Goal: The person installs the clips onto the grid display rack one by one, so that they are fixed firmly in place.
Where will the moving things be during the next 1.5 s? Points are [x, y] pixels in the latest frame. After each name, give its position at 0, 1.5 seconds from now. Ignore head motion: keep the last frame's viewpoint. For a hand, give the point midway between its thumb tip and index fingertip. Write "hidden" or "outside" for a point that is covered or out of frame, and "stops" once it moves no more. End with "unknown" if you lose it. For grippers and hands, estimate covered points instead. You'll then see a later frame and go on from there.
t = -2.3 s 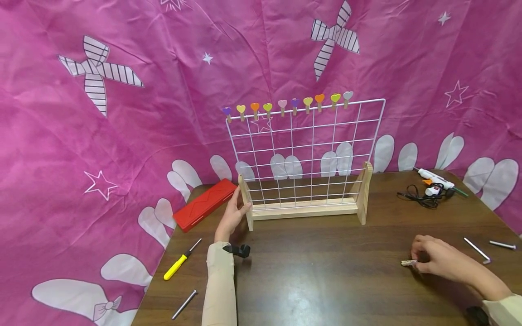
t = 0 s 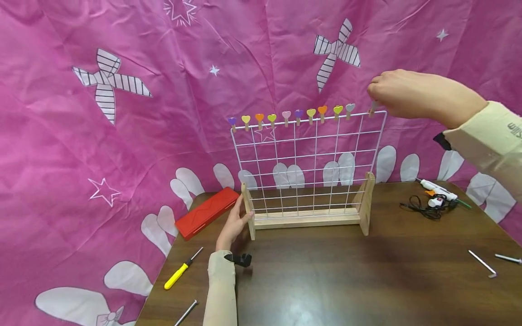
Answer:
right hand: [381, 100] [369, 102]

